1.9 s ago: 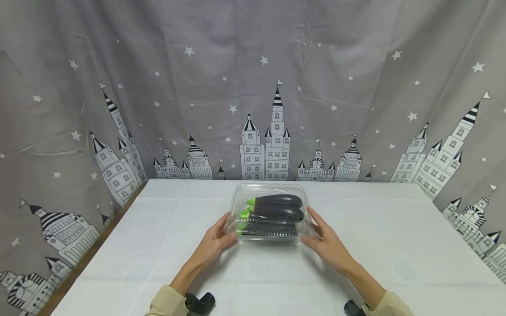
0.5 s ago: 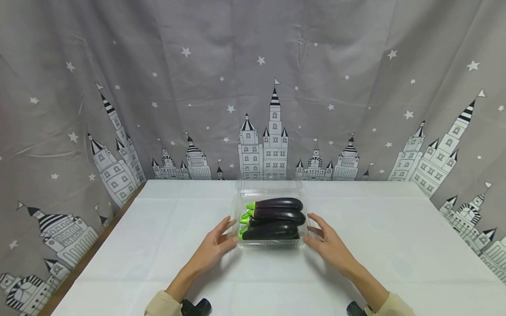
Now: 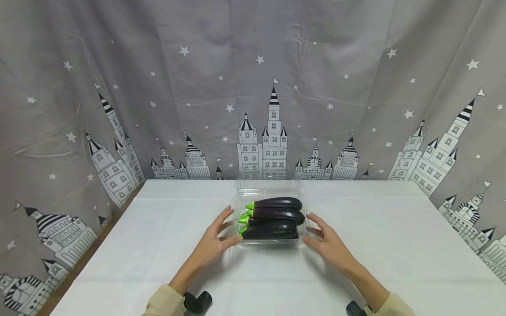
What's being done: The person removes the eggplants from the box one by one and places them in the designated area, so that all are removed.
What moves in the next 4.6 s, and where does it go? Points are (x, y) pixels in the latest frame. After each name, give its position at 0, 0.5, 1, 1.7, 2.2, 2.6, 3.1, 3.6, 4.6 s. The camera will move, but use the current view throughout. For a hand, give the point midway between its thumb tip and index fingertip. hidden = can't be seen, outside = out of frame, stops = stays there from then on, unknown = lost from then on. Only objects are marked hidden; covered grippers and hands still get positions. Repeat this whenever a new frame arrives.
right hand: (295, 224) (296, 224) (297, 219) (279, 196) (274, 198) (273, 198) stops

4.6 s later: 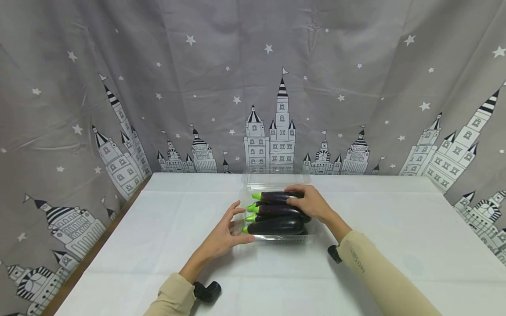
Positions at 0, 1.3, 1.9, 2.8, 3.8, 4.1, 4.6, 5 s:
purple eggplant with green stem: (282, 197) (286, 187) (297, 191) (307, 195) (324, 197) (329, 203) (336, 212) (335, 217)
right hand: (277, 195) (282, 187) (289, 191) (296, 193) (312, 195) (319, 197) (323, 208) (322, 212)

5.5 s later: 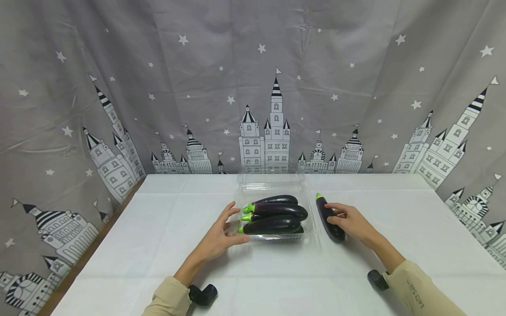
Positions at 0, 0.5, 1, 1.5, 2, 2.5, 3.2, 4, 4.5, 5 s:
right hand: (316, 212) (318, 211) (317, 211) (318, 210) (317, 208) (317, 204) (308, 205) (291, 207) (273, 199) (266, 199)

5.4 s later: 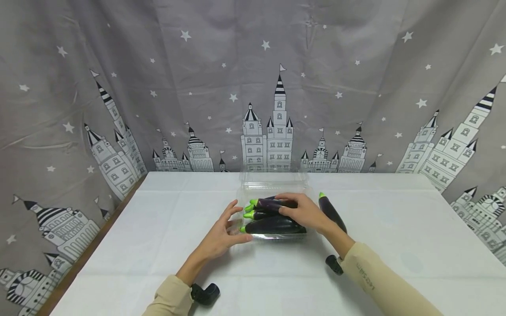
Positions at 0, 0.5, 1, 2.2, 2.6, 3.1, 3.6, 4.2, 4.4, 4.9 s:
purple eggplant with green stem: (280, 206) (280, 207) (281, 207) (282, 205) (284, 199) (292, 196) (300, 196) (305, 199) (307, 201) (309, 204)
right hand: (268, 203) (269, 205) (269, 205) (271, 202) (275, 198) (282, 193) (287, 190) (292, 193) (293, 193) (295, 197)

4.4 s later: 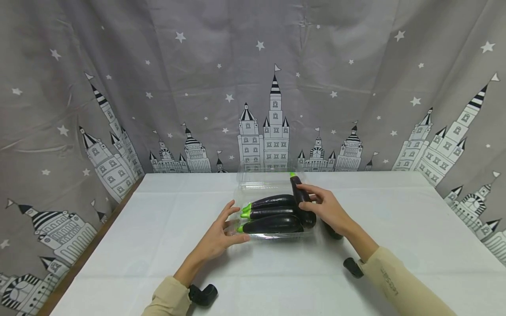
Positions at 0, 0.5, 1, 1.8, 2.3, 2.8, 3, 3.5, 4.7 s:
purple eggplant with green stem: (303, 201) (305, 204) (306, 205) (321, 208) (334, 210) (344, 212) (345, 214) (344, 215) (342, 218)
right hand: (288, 194) (290, 197) (292, 198) (306, 201) (320, 202) (331, 202) (331, 204) (330, 206) (328, 210)

